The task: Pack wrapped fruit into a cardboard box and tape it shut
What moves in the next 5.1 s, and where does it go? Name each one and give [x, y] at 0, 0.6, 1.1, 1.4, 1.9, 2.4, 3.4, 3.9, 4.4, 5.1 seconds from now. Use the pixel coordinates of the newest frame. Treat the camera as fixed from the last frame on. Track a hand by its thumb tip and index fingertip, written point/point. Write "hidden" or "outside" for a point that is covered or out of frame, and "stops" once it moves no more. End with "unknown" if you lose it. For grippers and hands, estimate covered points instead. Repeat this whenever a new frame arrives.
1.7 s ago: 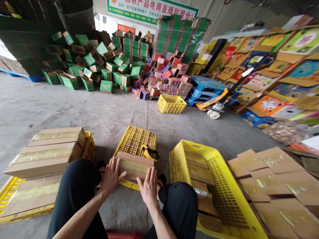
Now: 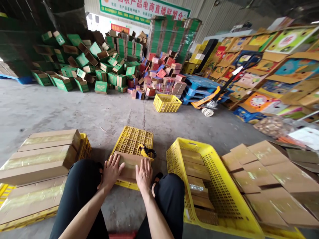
left hand: [123, 163]/[120, 156] [126, 167]/[126, 158] [120, 165]/[118, 157] [130, 179]/[131, 168] [119, 169]/[115, 158] [111, 164]/[111, 159] [124, 170]/[125, 160] [113, 160]/[113, 156] [128, 177]/[128, 166] [122, 173]/[119, 162]
right hand: [137, 165]/[141, 159] [131, 169]/[132, 160] [140, 169]/[146, 162] [126, 179]/[128, 167] [134, 174]/[141, 165] unknown

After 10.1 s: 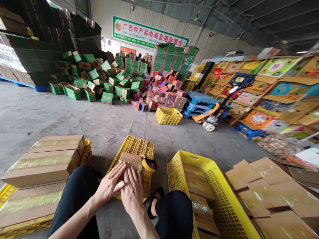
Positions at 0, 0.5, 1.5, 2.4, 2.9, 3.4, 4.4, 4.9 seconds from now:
small brown cardboard box: [128, 173] [129, 173] [129, 174] [129, 174] [128, 173] [128, 174] [129, 175] [141, 179]
left hand: [125, 184]/[126, 165] [128, 179]/[129, 166] [130, 171]/[133, 163] [127, 167]/[128, 156] [121, 167]/[124, 158] [125, 172]/[125, 159] [122, 177]/[122, 163] [120, 176]/[123, 168]
right hand: [123, 180]/[125, 165] [132, 178]/[134, 167] [134, 169]/[134, 161] [135, 168]/[137, 158] [123, 168]/[123, 157] [136, 170]/[135, 159] [135, 182]/[141, 169] [126, 184]/[137, 168]

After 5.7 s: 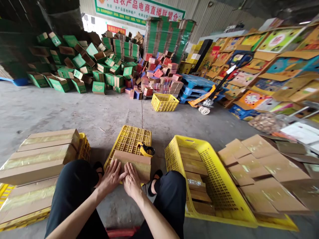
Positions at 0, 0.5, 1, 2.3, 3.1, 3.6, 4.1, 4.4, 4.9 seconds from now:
left hand: [123, 173]/[123, 164] [122, 177]/[120, 164] [126, 175]/[126, 164] [124, 171]/[123, 160] [122, 169]/[124, 160] [119, 166]/[117, 156] [126, 179]/[130, 170] [119, 176]/[122, 167] [120, 175]/[123, 167]
right hand: [124, 175]/[124, 164] [141, 175]/[144, 165] [129, 173]/[135, 164] [135, 169]/[142, 161] [123, 167]/[127, 159] [140, 170]/[146, 161] [126, 178]/[129, 168] [139, 175]/[140, 168] [130, 177]/[134, 168]

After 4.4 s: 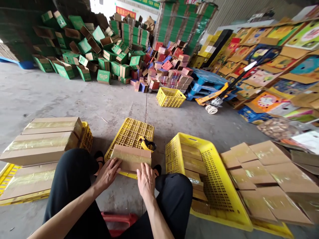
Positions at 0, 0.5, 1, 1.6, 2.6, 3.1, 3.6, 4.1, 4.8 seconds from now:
small brown cardboard box: [131, 160] [130, 160] [131, 159] [132, 159] [139, 161] [128, 157] [130, 156] [130, 159] [131, 160]
left hand: [119, 169]/[123, 160] [120, 167]/[124, 160] [119, 166]/[126, 158] [118, 160]/[119, 152] [124, 158]/[126, 154] [115, 164]/[120, 153] [122, 164]/[125, 154] [123, 161]/[124, 154] [133, 168]/[134, 152]
right hand: [139, 169]/[141, 162] [130, 171]/[135, 162] [124, 167]/[121, 160] [134, 162]/[136, 155] [131, 162]/[142, 148] [118, 163]/[118, 151] [124, 165]/[119, 157] [135, 167]/[132, 159] [140, 168]/[136, 160]

